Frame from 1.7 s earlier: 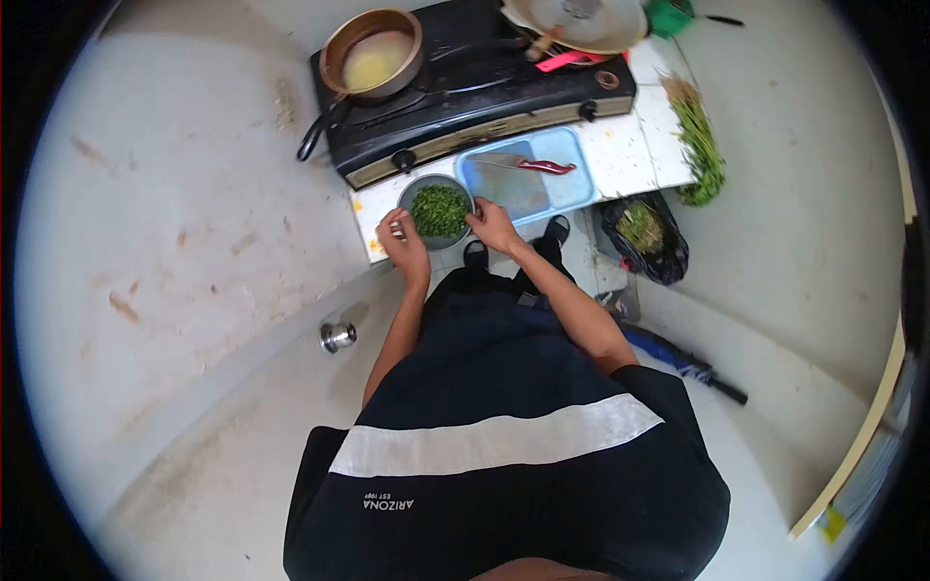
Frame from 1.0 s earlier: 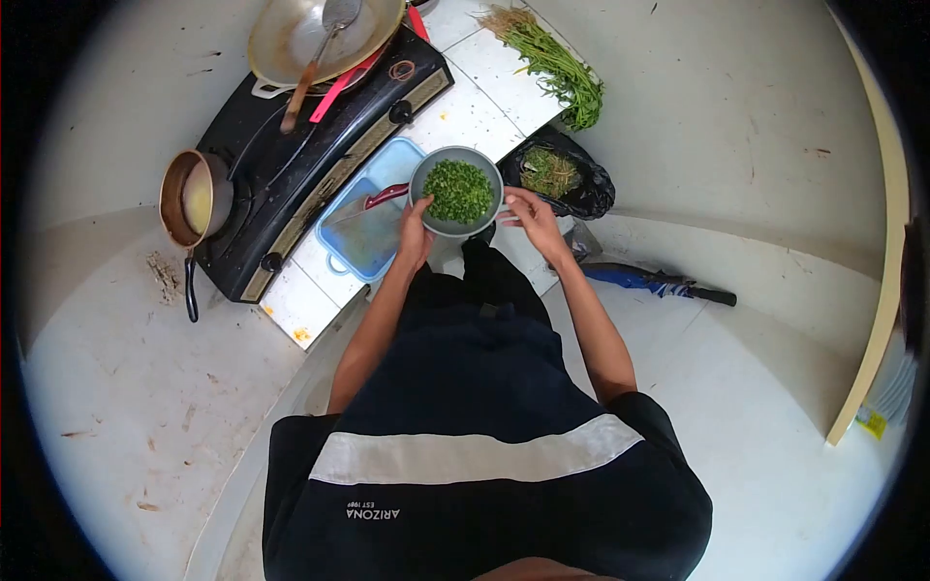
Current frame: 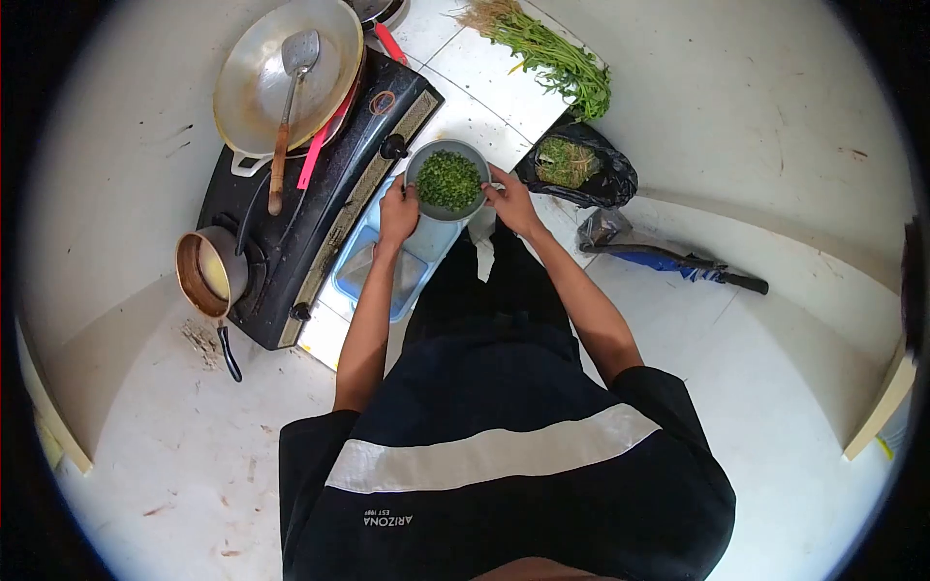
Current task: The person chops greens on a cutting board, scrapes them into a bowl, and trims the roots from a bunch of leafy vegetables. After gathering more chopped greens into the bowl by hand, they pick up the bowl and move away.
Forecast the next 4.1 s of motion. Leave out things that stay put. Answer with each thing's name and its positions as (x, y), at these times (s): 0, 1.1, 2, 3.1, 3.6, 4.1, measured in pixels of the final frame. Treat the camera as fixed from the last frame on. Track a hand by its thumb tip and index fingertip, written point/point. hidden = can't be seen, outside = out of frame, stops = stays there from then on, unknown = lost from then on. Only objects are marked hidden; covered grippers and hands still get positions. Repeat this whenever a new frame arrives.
left hand: (413, 181)/(413, 171) (452, 204)/(449, 192) (409, 183)/(403, 167) stops
right hand: (484, 183)/(483, 160) (518, 155)/(518, 143) (471, 161)/(469, 155) (509, 127)/(504, 111) (496, 143)/(492, 128) (490, 146)/(483, 136)

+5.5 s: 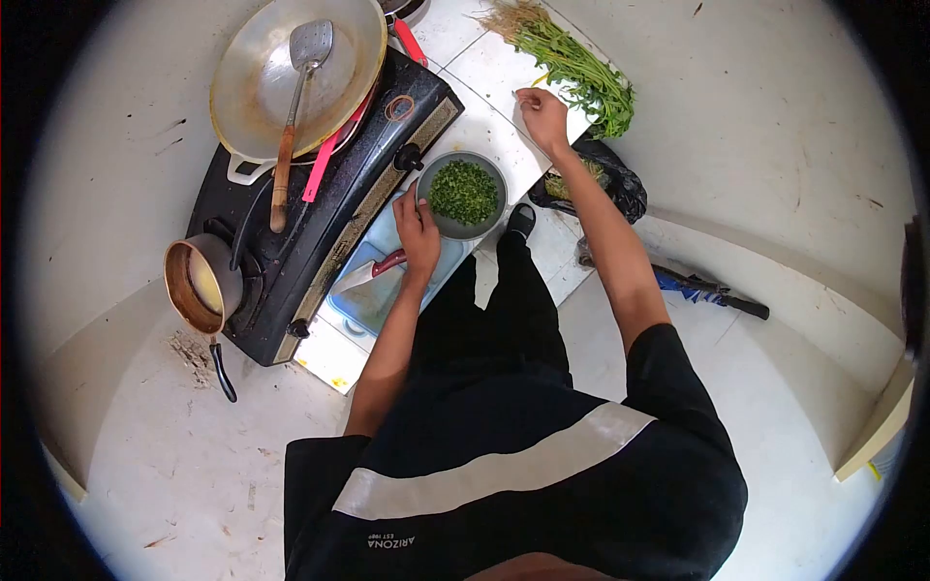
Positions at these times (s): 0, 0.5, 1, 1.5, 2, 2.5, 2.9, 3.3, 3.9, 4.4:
right hand: (524, 97)/(520, 89) (498, 108)/(488, 98) (496, 114)/(482, 98) (511, 130)/(499, 115) (526, 154)/(516, 139) (508, 165)/(501, 148) (510, 167)/(496, 150) (517, 167)/(520, 150) (515, 171)/(507, 160) (528, 162)/(526, 156)

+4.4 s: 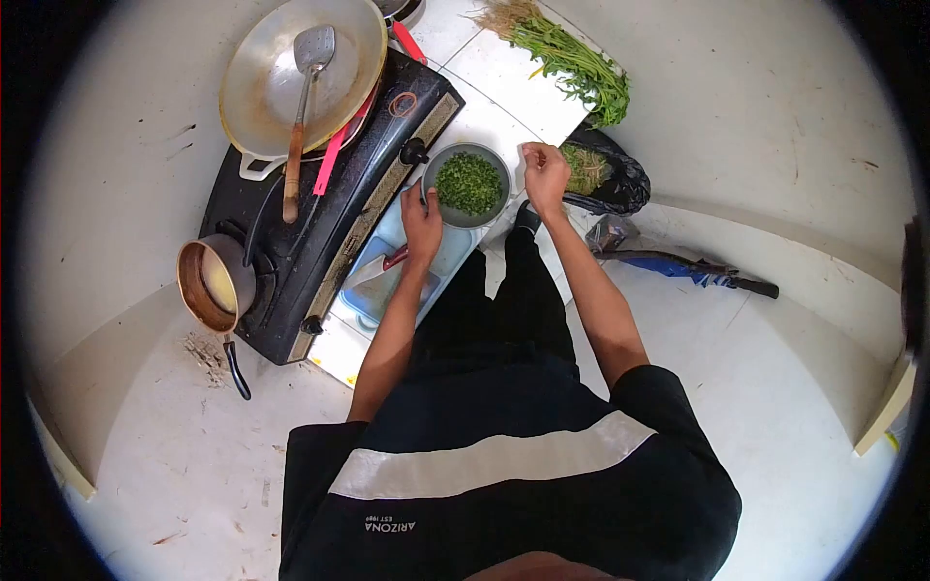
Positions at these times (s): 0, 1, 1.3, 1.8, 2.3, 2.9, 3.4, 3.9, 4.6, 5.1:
right hand: (529, 150)/(527, 145) (526, 157)/(523, 145) (537, 159)/(537, 150) (536, 173)/(528, 159) (520, 166)/(519, 161) (487, 180)/(481, 170) (519, 127)/(517, 119) (524, 125)/(522, 120) (490, 187)/(484, 179) (515, 177)/(521, 160)

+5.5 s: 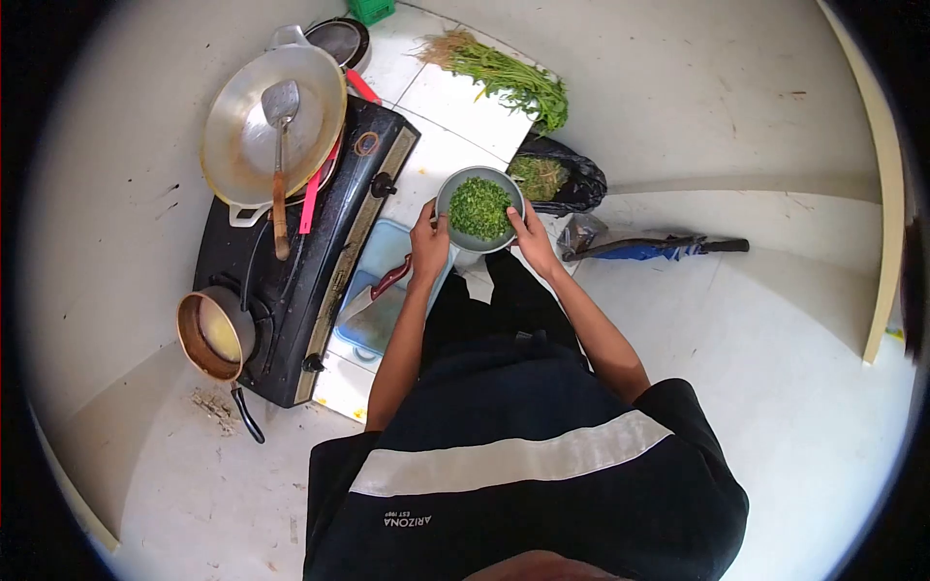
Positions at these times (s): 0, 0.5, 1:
gray bowl of chopped greens: (480, 209) (519, 230) (569, 240)
left hand: (442, 210)/(439, 193) (485, 229)/(481, 211) (544, 235)/(538, 223)
right hand: (510, 205)/(512, 191) (554, 227)/(549, 214) (597, 238)/(588, 231)

